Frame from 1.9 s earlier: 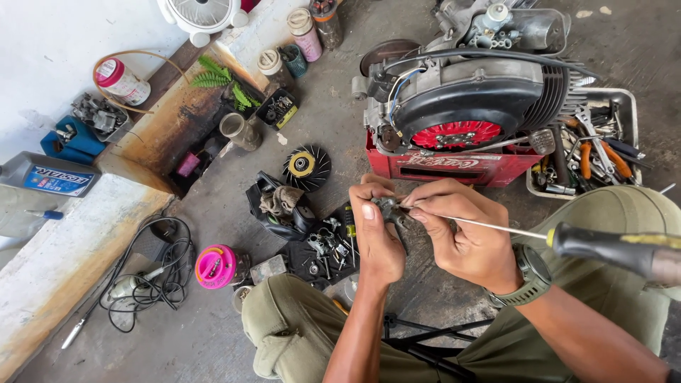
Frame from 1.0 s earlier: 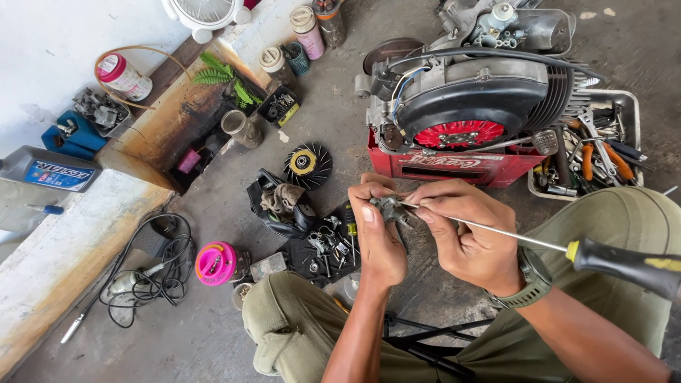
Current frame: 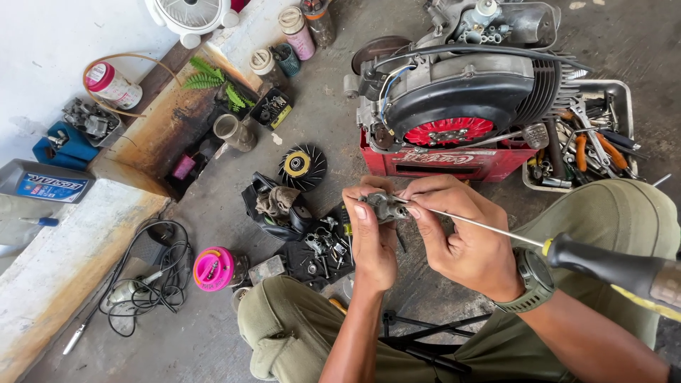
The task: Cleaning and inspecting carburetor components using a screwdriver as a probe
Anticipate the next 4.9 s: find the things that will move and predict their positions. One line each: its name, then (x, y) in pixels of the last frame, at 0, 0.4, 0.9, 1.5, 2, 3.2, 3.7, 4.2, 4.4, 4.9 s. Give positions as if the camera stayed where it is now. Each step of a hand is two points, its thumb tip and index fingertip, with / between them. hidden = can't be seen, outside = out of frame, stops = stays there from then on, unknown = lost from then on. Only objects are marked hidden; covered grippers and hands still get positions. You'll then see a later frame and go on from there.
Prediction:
small grey metal carburetor part: (385, 207) (387, 211) (386, 214) (385, 214) (383, 209) (388, 231) (386, 238) (385, 222) (381, 216) (375, 211)
long screwdriver with black and yellow handle: (547, 247) (557, 253) (564, 275) (570, 245) (599, 282) (642, 253) (640, 280) (583, 301) (555, 306) (533, 302)
left hand: (353, 208)/(374, 199) (354, 211)/(377, 203) (353, 216)/(377, 206) (349, 218)/(374, 205) (362, 217)/(378, 205) (365, 245)/(383, 220) (359, 248)/(382, 227) (364, 226)/(385, 210) (359, 223)/(383, 209) (351, 220)/(374, 207)
right hand: (411, 199)/(414, 204) (410, 200)/(412, 205) (410, 205)/(413, 208) (405, 200)/(413, 209) (434, 211)/(430, 206) (451, 208)/(415, 205) (446, 232)/(449, 233) (431, 229)/(424, 227) (420, 232)/(415, 226) (410, 227)/(405, 220)

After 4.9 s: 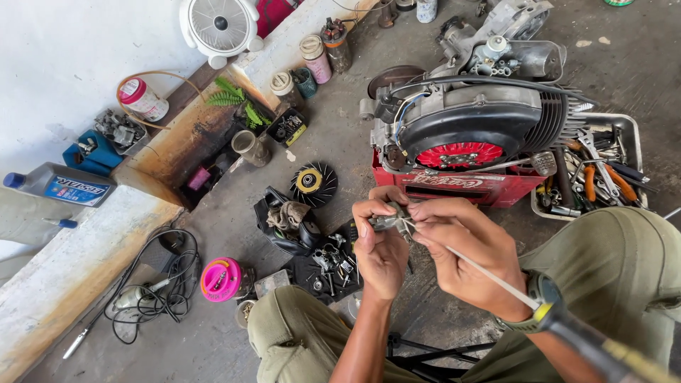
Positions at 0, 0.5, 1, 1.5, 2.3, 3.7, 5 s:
long screwdriver with black and yellow handle: (541, 311) (531, 293) (556, 268) (553, 255) (555, 231) (565, 247) (556, 260)
left hand: (368, 229)/(391, 218) (358, 222)/(381, 215) (359, 224)/(381, 217) (373, 226)/(397, 220) (378, 230)/(403, 226) (370, 229)/(396, 223) (367, 217)/(391, 214)
right hand: (424, 237)/(420, 230) (409, 227)/(409, 231) (418, 221)/(418, 225) (419, 226)/(418, 230) (426, 230)/(423, 236) (425, 227)/(427, 233) (420, 223)/(417, 226)

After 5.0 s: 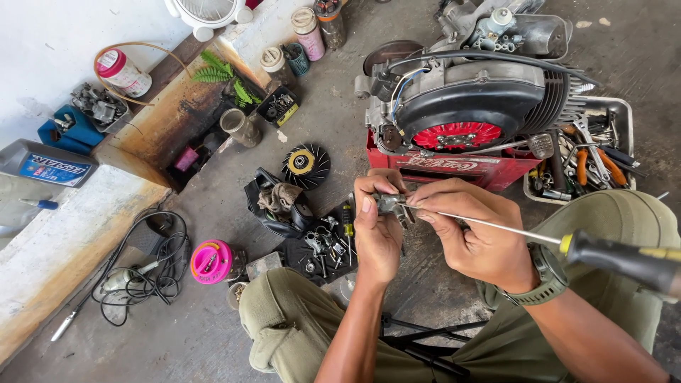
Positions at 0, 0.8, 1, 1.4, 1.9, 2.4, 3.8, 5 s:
small grey metal carburetor part: (393, 205) (390, 205) (390, 203) (391, 200) (392, 200) (401, 207) (398, 220) (403, 223)
long screwdriver with black and yellow handle: (563, 244) (557, 256) (552, 252) (552, 248) (569, 248) (576, 241) (565, 276) (557, 234)
left hand: (363, 198)/(388, 195) (360, 197)/(385, 195) (360, 192)/(386, 192) (363, 188)/(392, 186) (358, 189)/(396, 184) (371, 194)/(399, 167) (371, 196)/(384, 196) (384, 194)/(404, 200)

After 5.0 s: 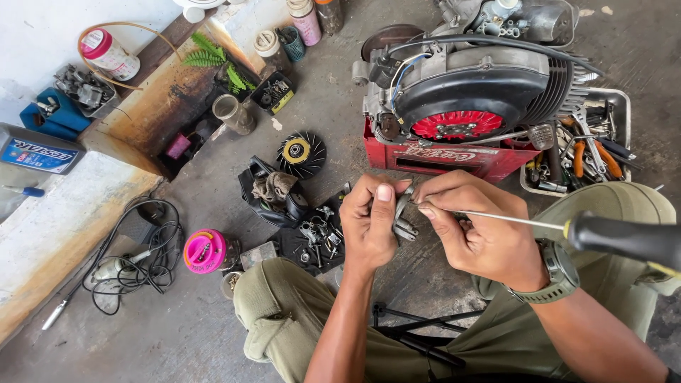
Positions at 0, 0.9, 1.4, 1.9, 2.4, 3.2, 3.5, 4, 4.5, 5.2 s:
long screwdriver with black and yellow handle: (566, 229) (564, 210) (577, 206) (581, 218) (608, 218) (588, 239) (583, 223) (574, 264) (586, 241) (578, 202)
left hand: (383, 185)/(404, 191) (384, 188)/(404, 195) (382, 187)/(404, 194) (381, 186)/(404, 192) (372, 182)/(397, 188) stops

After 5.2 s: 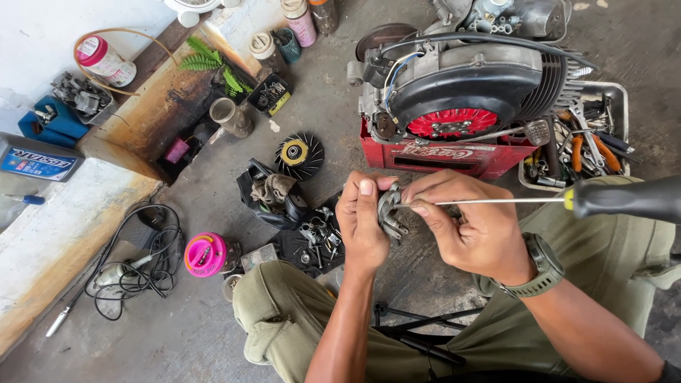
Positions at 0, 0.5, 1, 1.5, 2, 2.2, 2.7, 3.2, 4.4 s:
long screwdriver with black and yellow handle: (566, 199) (563, 197) (570, 197) (571, 197) (568, 207) (569, 203) (573, 207) (561, 245) (554, 231)
right hand: (416, 197)/(415, 205) (414, 199)/(416, 205) (415, 194)/(417, 203) (416, 195)/(418, 201) (414, 196)/(419, 203) (412, 197)/(416, 203) (413, 197)/(415, 203) (409, 201)/(414, 207) (407, 187)/(407, 191)

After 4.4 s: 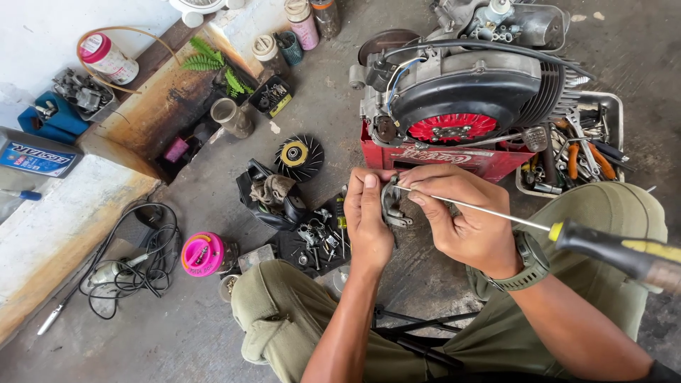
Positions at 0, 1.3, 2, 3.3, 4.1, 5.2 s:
long screwdriver with black and yellow handle: (553, 231) (564, 212) (554, 179) (553, 189) (542, 204) (554, 212)
left hand: (368, 176)/(392, 177) (380, 175)/(399, 186) (395, 175)/(405, 196) (391, 177)/(406, 187) (388, 176)/(406, 183) (383, 176)/(404, 180)
right hand: (411, 187)/(410, 191) (421, 187)/(421, 191) (425, 186)/(427, 195) (419, 184)/(416, 192) (411, 187)/(408, 195) (417, 182)/(414, 193)

